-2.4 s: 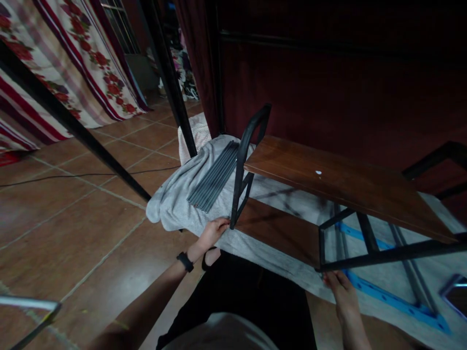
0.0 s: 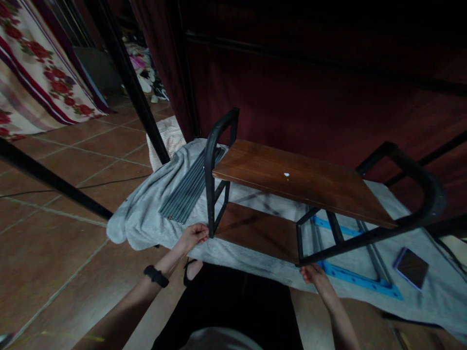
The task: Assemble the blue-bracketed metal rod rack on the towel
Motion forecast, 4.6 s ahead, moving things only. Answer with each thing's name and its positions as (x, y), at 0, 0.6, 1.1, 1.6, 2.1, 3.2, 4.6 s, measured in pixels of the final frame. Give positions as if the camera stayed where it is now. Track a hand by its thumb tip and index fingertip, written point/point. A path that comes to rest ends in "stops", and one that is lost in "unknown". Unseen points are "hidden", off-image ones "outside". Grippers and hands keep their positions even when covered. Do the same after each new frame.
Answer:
left hand: (212, 233)/(208, 234) (212, 233)/(209, 233) (212, 232)/(208, 232) (213, 231)/(209, 233) (212, 231)/(208, 233) (213, 232)/(208, 234) (228, 200)/(224, 202)
right hand: (304, 264)/(304, 271) (303, 262)/(304, 268) (303, 260)/(302, 268) (302, 261)/(302, 268) (304, 264)/(302, 267) (302, 261)/(303, 268) (301, 226)/(300, 228)

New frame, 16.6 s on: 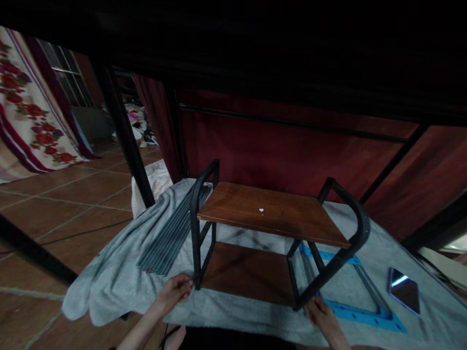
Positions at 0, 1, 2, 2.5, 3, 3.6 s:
left hand: (195, 276)/(190, 284) (193, 213)/(189, 208) (186, 203)/(184, 201) (208, 181)/(208, 181) (217, 179)/(215, 185) (215, 179)/(213, 185)
right hand: (306, 297)/(309, 306) (360, 244)/(351, 242) (358, 236)/(351, 241) (327, 200)/(322, 204) unknown

